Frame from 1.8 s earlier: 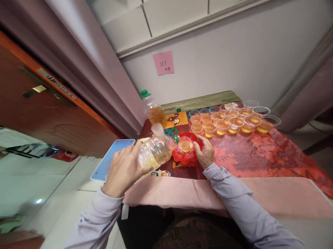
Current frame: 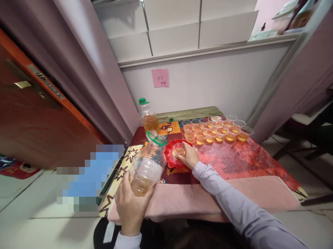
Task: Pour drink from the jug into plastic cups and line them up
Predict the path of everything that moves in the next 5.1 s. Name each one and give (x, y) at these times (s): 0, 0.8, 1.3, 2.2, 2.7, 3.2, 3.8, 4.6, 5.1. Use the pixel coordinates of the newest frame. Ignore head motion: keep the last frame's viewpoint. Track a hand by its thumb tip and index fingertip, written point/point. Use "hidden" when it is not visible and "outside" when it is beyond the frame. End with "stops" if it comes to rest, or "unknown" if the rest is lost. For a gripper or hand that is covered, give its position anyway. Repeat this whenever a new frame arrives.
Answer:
clear plastic jug with green handle: (148, 168) (148, 169) (147, 168) (146, 168) (143, 172) (144, 175) (146, 169) (154, 171) (153, 161)
clear plastic cup: (179, 151) (224, 144) (243, 141) stops
clear plastic cup: (153, 136) (153, 136) (153, 136) (153, 136) hidden hidden (178, 152) stops
left hand: (150, 181)/(128, 169) (153, 182)/(126, 170) (154, 181)/(127, 170) (150, 184)/(122, 176) (148, 187)/(119, 180) (149, 188)/(119, 181) (151, 184)/(123, 176) (154, 177)/(140, 157) (151, 171)/(142, 152)
right hand: (177, 154)/(181, 143) (218, 144)/(227, 141) (238, 140)/(249, 137) (170, 145)/(168, 144) (150, 140)/(149, 139) unknown

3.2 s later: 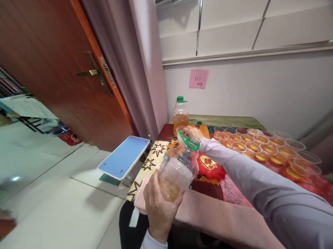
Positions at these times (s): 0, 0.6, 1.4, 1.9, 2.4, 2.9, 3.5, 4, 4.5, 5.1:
clear plastic jug with green handle: (179, 172) (180, 166) (186, 170) (187, 160) (190, 157) (191, 155) (191, 154) (191, 155) (191, 156) (181, 167)
left hand: (181, 186)/(156, 170) (184, 183)/(159, 166) (186, 176)/(174, 152) (186, 170)/(177, 147) (186, 168)/(180, 145) (187, 167)/(183, 142) (187, 166)/(181, 142) (187, 166)/(182, 141) (187, 166)/(182, 142) (180, 180)/(162, 161)

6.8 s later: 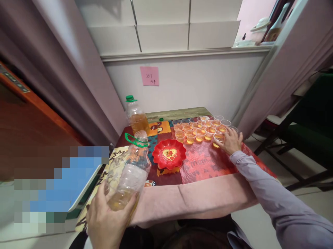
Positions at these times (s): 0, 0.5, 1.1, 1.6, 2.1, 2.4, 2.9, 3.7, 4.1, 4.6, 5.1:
clear plastic jug with green handle: (130, 176) (132, 176) (131, 179) (132, 181) (133, 177) (132, 174) (130, 175) (141, 162) (143, 159) (144, 157) (145, 154)
clear plastic cup: hidden hidden (139, 141) (138, 134) (161, 142) (169, 149) stops
left hand: (136, 190)/(104, 179) (136, 191)/(105, 183) (136, 195)/(102, 187) (136, 196)/(102, 187) (138, 194)/(106, 185) (133, 191)/(104, 183) (131, 184)/(108, 172) (140, 174)/(128, 152) (142, 169)/(132, 147) (139, 170)/(134, 146) (142, 168)/(133, 146)
right hand: (215, 138)/(221, 134) (189, 136)/(191, 133) (140, 142)/(138, 141) (140, 137)/(142, 136) (163, 142)/(165, 144) (171, 152)/(170, 150) (176, 152)/(176, 143) (171, 150)/(173, 141) (187, 141)/(185, 138) (193, 139)/(189, 137) (193, 139)/(189, 137)

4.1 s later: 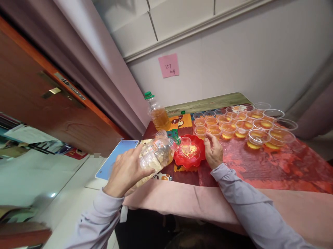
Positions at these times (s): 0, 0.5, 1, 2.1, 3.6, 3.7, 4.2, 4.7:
clear plastic jug with green handle: (156, 156) (158, 153) (158, 151) (159, 150) (158, 149) (158, 149) (157, 151) (150, 163)
left hand: (154, 166)/(147, 143) (153, 166)/(148, 142) (155, 164)/(148, 142) (152, 164)/(145, 140) (151, 163)/(143, 140) (150, 163)/(143, 140) (152, 163)/(142, 140) (149, 176)/(129, 163)
right hand: (206, 139)/(205, 134) (214, 136)/(210, 133) (215, 136)/(211, 133) (215, 136)/(211, 133) (214, 136)/(211, 134) (214, 136)/(211, 134) (215, 136)/(211, 133) (209, 139)/(209, 135)

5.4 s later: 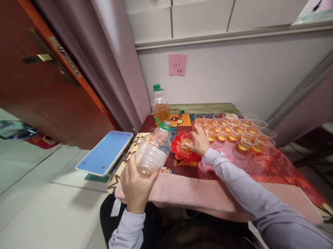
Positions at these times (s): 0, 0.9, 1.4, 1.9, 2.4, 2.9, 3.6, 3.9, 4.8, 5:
clear plastic jug with green handle: (155, 151) (152, 153) (149, 154) (152, 154) (150, 156) (149, 157) (152, 153) (153, 154) (164, 144) (166, 142)
clear plastic cup: (187, 141) (231, 140) stops
clear plastic cup: hidden hidden hidden hidden hidden (163, 129) (186, 143) (187, 143) stops
left hand: (156, 165)/(133, 154) (154, 164)/(131, 152) (155, 167)/(127, 155) (155, 167)/(130, 155) (153, 169)/(126, 159) (153, 170)/(126, 159) (154, 167)/(130, 154) (154, 164)/(135, 150) (156, 156)/(153, 134) (157, 155)/(156, 132)
right hand: (182, 143)/(189, 135) (226, 141)/(234, 137) (229, 140)/(236, 135) (192, 133)/(192, 132) unknown

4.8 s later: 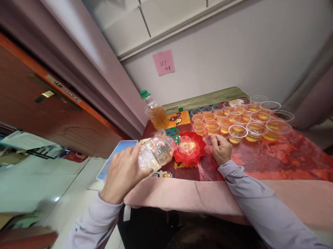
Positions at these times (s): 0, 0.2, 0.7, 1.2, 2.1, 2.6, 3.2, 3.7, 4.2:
clear plastic jug with green handle: (156, 152) (157, 151) (157, 148) (157, 148) (156, 147) (156, 147) (153, 151) (130, 166) (145, 160)
left hand: (149, 166)/(142, 145) (149, 165)/(145, 143) (149, 164)/(143, 143) (148, 164)/(142, 142) (147, 163)/(141, 140) (146, 162)/(141, 140) (148, 165)/(136, 146) (134, 174)/(113, 170) (146, 174)/(124, 166)
right hand: (212, 136)/(208, 137) (212, 136)/(208, 137) (213, 136)/(208, 137) (213, 135)/(208, 137) (213, 135)/(209, 137) (213, 135)/(209, 136) (213, 135)/(209, 137) (207, 139)/(205, 139) (186, 147)/(186, 144)

